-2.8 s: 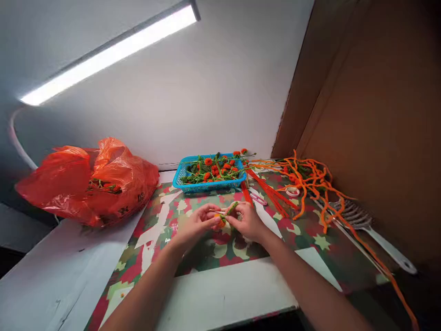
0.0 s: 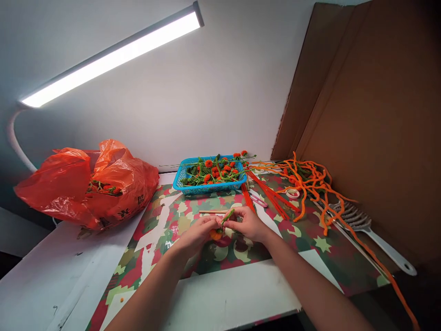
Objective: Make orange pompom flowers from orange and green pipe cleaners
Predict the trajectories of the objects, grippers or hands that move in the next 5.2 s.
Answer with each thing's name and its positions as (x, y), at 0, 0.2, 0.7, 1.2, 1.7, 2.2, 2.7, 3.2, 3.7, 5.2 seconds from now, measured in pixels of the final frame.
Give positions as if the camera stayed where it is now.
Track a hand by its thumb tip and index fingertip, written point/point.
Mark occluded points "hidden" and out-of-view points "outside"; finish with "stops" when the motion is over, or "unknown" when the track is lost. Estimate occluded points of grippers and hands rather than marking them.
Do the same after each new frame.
orange pompom flower with green stem: (218, 232) (217, 233) (226, 216) (221, 229) (218, 226) (224, 214) (218, 224) (218, 231) (220, 231) (218, 220)
left hand: (223, 224)/(220, 229) (221, 226)/(223, 230) (223, 223)/(223, 225) (227, 223)/(224, 229) (221, 215)/(223, 223) (222, 220)/(224, 224) (217, 210)/(222, 217) (224, 225)/(219, 231) (225, 225)/(221, 228) (226, 219)/(226, 217)
right hand: (222, 223)/(221, 224) (222, 224)/(221, 225) (224, 218)/(224, 221) (224, 221)/(220, 222) (226, 217)/(229, 222) (225, 217)/(226, 221) (225, 217)/(224, 220) (224, 219)/(222, 222) (224, 220)/(221, 220) (225, 214)/(230, 220)

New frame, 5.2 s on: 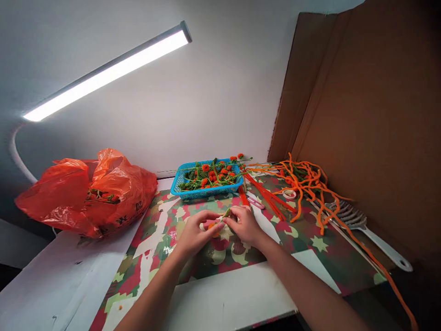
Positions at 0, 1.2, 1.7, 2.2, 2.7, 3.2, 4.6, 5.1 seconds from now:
orange pompom flower with green stem: (215, 223) (218, 221) (214, 226) (210, 240) (219, 221) (211, 240) (213, 239) (219, 221)
left hand: (222, 222)/(223, 220) (220, 225)/(219, 230) (222, 224)/(221, 221) (220, 228)/(219, 237) (221, 226)/(220, 231) (220, 227)/(218, 236) (224, 228)/(222, 233) (219, 223)/(219, 229)
right hand: (222, 218)/(227, 223) (222, 222)/(217, 220) (222, 218)/(221, 222) (221, 225)/(218, 225) (221, 220)/(221, 222) (223, 225)/(219, 223) (223, 222)/(224, 225) (226, 220)/(222, 220)

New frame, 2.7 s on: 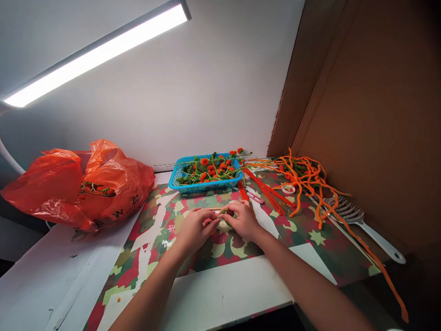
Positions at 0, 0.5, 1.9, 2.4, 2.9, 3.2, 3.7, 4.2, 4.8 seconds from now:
orange pompom flower with green stem: (218, 215) (210, 234) (212, 233) (218, 215) (216, 229) (214, 231) (208, 241) (205, 246) (202, 248)
left hand: (220, 220)/(219, 225) (219, 221)/(217, 230) (223, 222)/(221, 227) (218, 218)/(218, 223) (224, 220)/(220, 221) (218, 218)/(219, 220) (223, 226)/(220, 229) (222, 225)/(221, 240) (220, 227)/(220, 240)

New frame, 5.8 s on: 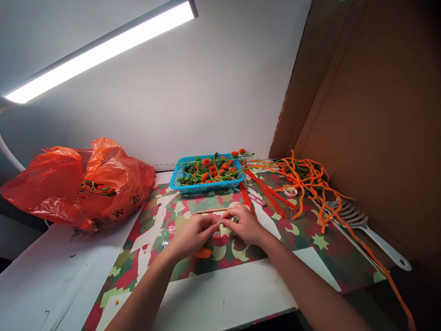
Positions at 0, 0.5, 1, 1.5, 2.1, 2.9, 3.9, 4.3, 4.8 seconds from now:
orange pompom flower with green stem: (204, 251) (208, 252) hidden hidden (210, 219) (216, 218) (220, 220) (217, 223) (219, 228)
roll of green floral tape: (235, 219) hidden hidden hidden (221, 225) stops
left hand: (222, 225)/(215, 237) (216, 222)/(214, 228) (210, 203)/(212, 207) (214, 179)/(215, 183) (203, 192)/(206, 193) (214, 220)/(217, 215) (215, 222)/(219, 215) (215, 221)/(218, 218) (218, 222)/(214, 214)
right hand: (222, 221)/(219, 224) (221, 223)/(219, 227) (221, 203)/(216, 207) unknown

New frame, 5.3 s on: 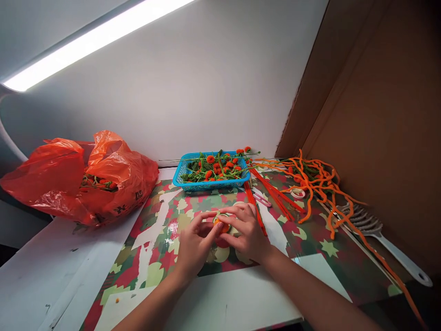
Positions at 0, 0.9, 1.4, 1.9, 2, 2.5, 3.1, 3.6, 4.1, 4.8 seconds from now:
left hand: (223, 224)/(219, 216) (221, 220)/(217, 212) (223, 223)/(219, 219) (227, 227)/(226, 217) (227, 226)/(226, 218) (224, 222)/(227, 217) (219, 218)/(222, 213) (224, 221)/(226, 219) (217, 216)/(220, 216) (217, 219)/(222, 220)
right hand: (219, 233)/(216, 218) (220, 232)/(221, 210) (225, 226)/(220, 210) (227, 224)/(219, 216) (226, 224)/(219, 217) (228, 223)/(220, 219) (225, 226)/(218, 213) (224, 225)/(217, 219) (224, 228)/(223, 211) (224, 226)/(217, 214)

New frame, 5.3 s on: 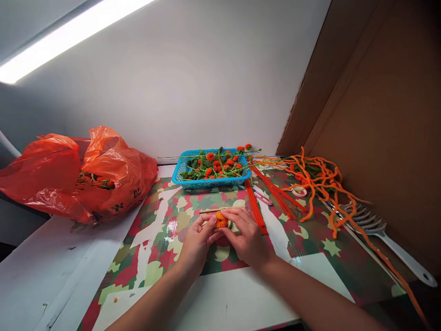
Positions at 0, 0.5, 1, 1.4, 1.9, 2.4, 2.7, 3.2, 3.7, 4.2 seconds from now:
left hand: (218, 216)/(218, 218) (217, 216)/(218, 213) (222, 221)/(223, 214) (216, 218)/(220, 218) (224, 226)/(223, 214) stops
right hand: (224, 226)/(218, 213) (224, 225)/(218, 213) (224, 226)/(222, 215) (224, 228)/(220, 218) (226, 225)/(227, 220) (225, 235)/(224, 217) (228, 227)/(227, 218) (231, 216)/(221, 219) stops

